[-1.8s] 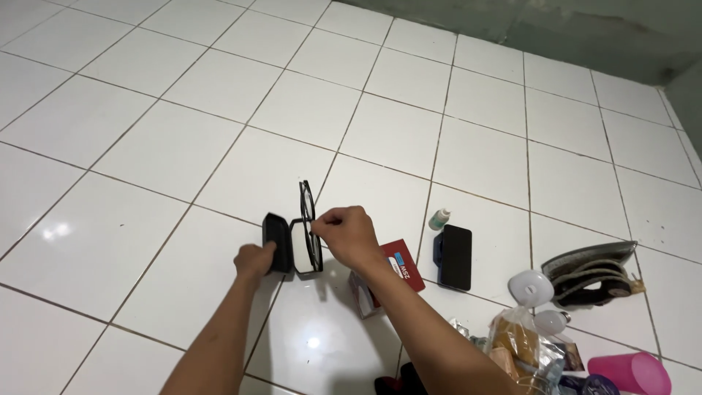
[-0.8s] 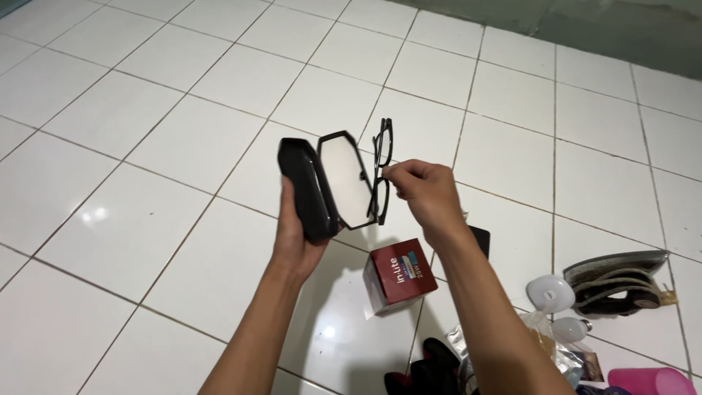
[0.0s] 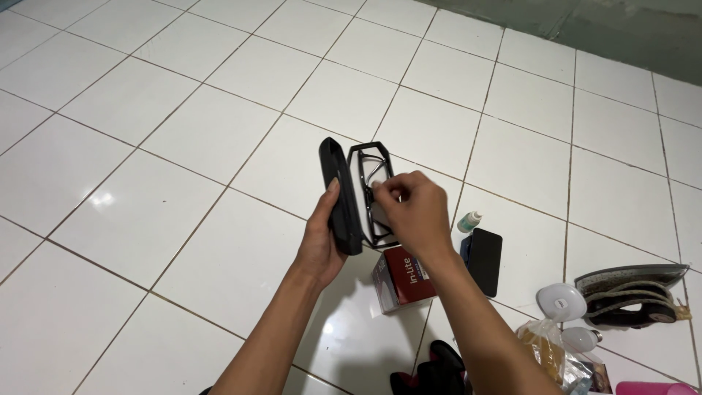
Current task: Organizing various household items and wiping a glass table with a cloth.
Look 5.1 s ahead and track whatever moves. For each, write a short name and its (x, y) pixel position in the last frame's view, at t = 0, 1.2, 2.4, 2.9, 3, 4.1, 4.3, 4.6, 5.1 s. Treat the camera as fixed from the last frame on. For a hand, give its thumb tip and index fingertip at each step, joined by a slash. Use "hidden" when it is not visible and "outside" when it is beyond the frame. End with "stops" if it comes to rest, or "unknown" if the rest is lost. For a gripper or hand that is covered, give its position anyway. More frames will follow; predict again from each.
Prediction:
black glasses case: (351, 195) (340, 201) (426, 208) (641, 269) outside hidden hidden outside hidden
left hand: (334, 183)/(358, 193) (347, 183)/(340, 193) (389, 188)/(398, 197) (581, 234)/(552, 218) (661, 267)/(620, 247) outside outside outside outside
right hand: (374, 185)/(385, 189) (352, 222)/(345, 223) (477, 203)/(462, 205) outside/(695, 295) outside unknown

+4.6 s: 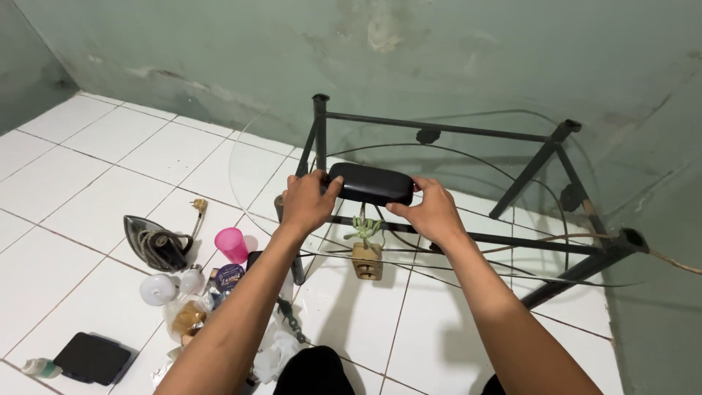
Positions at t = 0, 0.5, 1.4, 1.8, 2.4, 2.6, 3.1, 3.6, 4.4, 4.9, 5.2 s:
black glasses case: (371, 183) (390, 155) stops
glass table with black metal frame: (442, 187) (442, 187) (417, 163) (423, 162) (439, 165) (441, 164) (450, 166) (456, 171) stops
left hand: (342, 182)/(329, 185) (254, 222)/(244, 209) (322, 195)/(275, 207) (327, 193)/(278, 203) (339, 191)/(292, 197) (340, 188)/(293, 193) (343, 186)/(307, 191) (299, 205)/(294, 216) (176, 339)/(178, 340) outside outside
right hand: (389, 208)/(413, 181) (443, 237)/(444, 244) (490, 198)/(480, 200) (496, 203)/(485, 205) (510, 213)/(502, 214) (513, 214)/(504, 215) (517, 219)/(504, 221) (429, 249)/(420, 255) (262, 337)/(244, 318) outside/(102, 381) outside

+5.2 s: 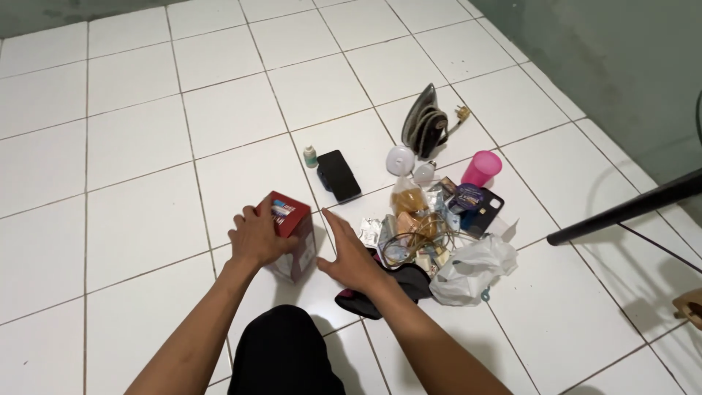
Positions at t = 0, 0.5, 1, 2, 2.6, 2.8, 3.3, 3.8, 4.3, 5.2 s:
red and blue light bulb box: (286, 234) (375, 218) (637, 239) outside hidden outside outside outside outside outside
left hand: (297, 248)/(267, 201) (384, 178)/(354, 158) (651, 154)/(636, 138) outside outside outside outside outside outside outside
right hand: (317, 262)/(324, 210) (362, 246)/(418, 166) (606, 251)/(688, 168) outside unknown

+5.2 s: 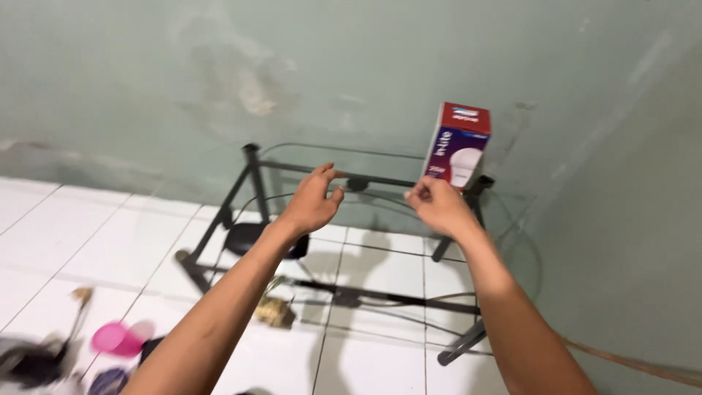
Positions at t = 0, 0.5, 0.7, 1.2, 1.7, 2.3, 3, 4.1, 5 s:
left hand: (340, 188)/(340, 172) (196, 246)/(187, 234) (87, 305)/(78, 291) outside unknown
right hand: (407, 193)/(416, 197) (224, 243)/(240, 244) (107, 301)/(135, 290) outside unknown

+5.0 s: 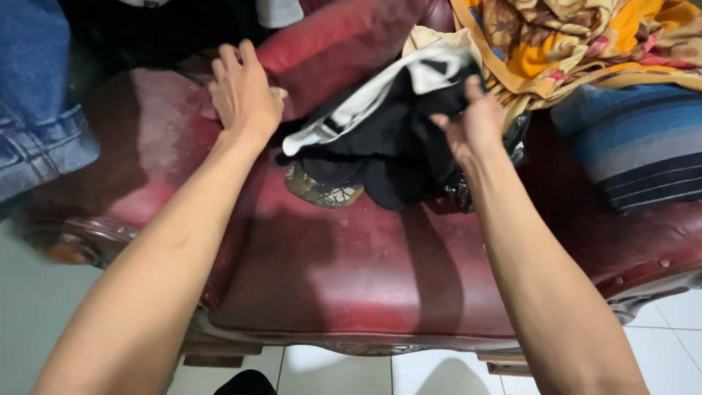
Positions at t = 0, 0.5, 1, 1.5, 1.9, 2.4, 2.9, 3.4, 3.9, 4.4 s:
dark red cushion: (329, 53) (318, 47) (322, 65) (323, 129) (332, 164) (295, 318) stops
black and white garment: (395, 115) (519, 98) (434, 206) (403, 388) stops
beige cloth: (430, 39) (430, 39) (430, 39) (430, 39) (431, 80) (419, 175) (407, 207) (455, 208) stops
gray cloth: hidden (361, 113) (361, 113) (355, 141) (351, 160) (347, 180) (348, 188) (339, 104) hidden outside
left hand: (279, 91)/(248, 47) (273, 85)/(234, 45) (307, 127)/(263, 35) (319, 177)/(330, 155) (312, 200)/(315, 204) (324, 190)/(323, 184) (345, 165)/(335, 166) (287, 4)/(336, 20) unknown
right hand: (474, 73)/(463, 71) (628, 52)/(597, 22) (428, 153)/(439, 136) (431, 120)/(438, 107) (411, 126)/(421, 88) (432, 175)/(467, 134) (370, 238)/(398, 211) (402, 183)/(417, 148) unknown

